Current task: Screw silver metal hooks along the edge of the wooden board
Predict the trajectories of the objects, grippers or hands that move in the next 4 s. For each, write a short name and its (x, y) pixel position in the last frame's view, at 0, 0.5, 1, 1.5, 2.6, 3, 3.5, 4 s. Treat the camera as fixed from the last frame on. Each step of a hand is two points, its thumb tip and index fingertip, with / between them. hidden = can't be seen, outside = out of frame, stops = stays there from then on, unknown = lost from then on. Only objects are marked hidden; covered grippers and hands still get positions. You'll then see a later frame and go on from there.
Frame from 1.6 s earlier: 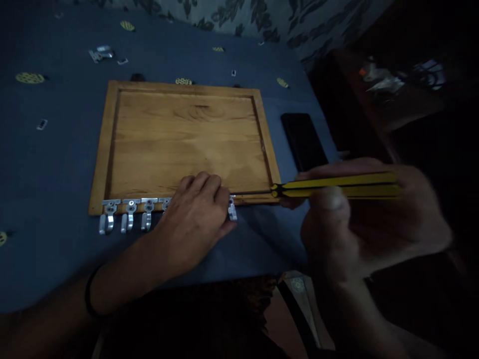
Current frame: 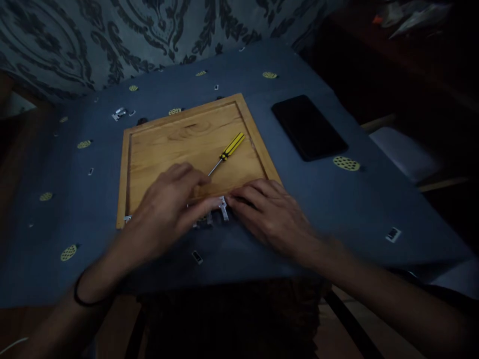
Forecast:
yellow and black screwdriver: (226, 154) (233, 152) (191, 157) (193, 174) (199, 185) (213, 187) (207, 170) (194, 168)
left hand: (222, 198)/(213, 186) (229, 159)/(224, 155) (215, 167)/(201, 151) (212, 181)/(205, 176) (224, 190)/(215, 185) (225, 154)/(224, 150) (260, 102)/(246, 164) (246, 127)/(239, 168)

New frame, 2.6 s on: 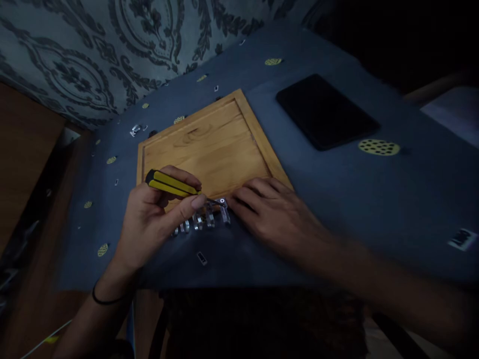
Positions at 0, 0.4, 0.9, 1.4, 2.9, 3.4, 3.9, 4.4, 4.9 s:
yellow and black screwdriver: (183, 189) (183, 191) (171, 176) (158, 177) (183, 194) (165, 197) (177, 196) (178, 197) (179, 193)
left hand: (207, 192)/(201, 188) (184, 160)/(192, 156) (202, 110)/(210, 167) (197, 134)/(202, 171) (207, 186)/(195, 182) (185, 188)/(172, 189) (197, 190)/(185, 189) (198, 191)/(186, 191) (206, 190)/(190, 193)

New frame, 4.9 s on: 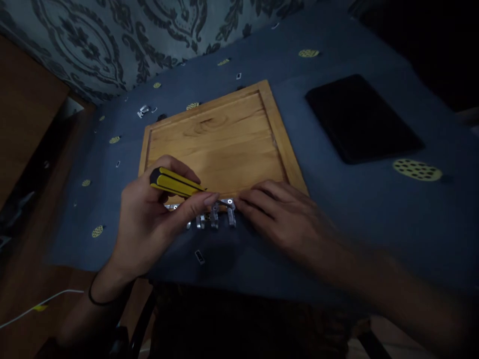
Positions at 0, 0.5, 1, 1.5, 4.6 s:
yellow and black screwdriver: (189, 188) (199, 173) (195, 168) (212, 166) (218, 160)
left hand: (219, 189)/(201, 191) (217, 184)/(201, 189) (213, 178)/(180, 191) (219, 179)/(203, 179) (207, 179)/(236, 152)

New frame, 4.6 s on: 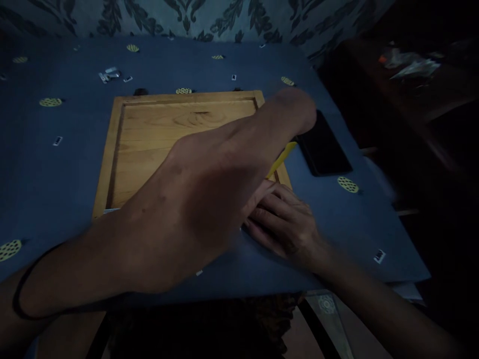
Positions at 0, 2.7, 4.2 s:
left hand: (265, 182)/(300, 154) (289, 174)/(296, 152) unknown

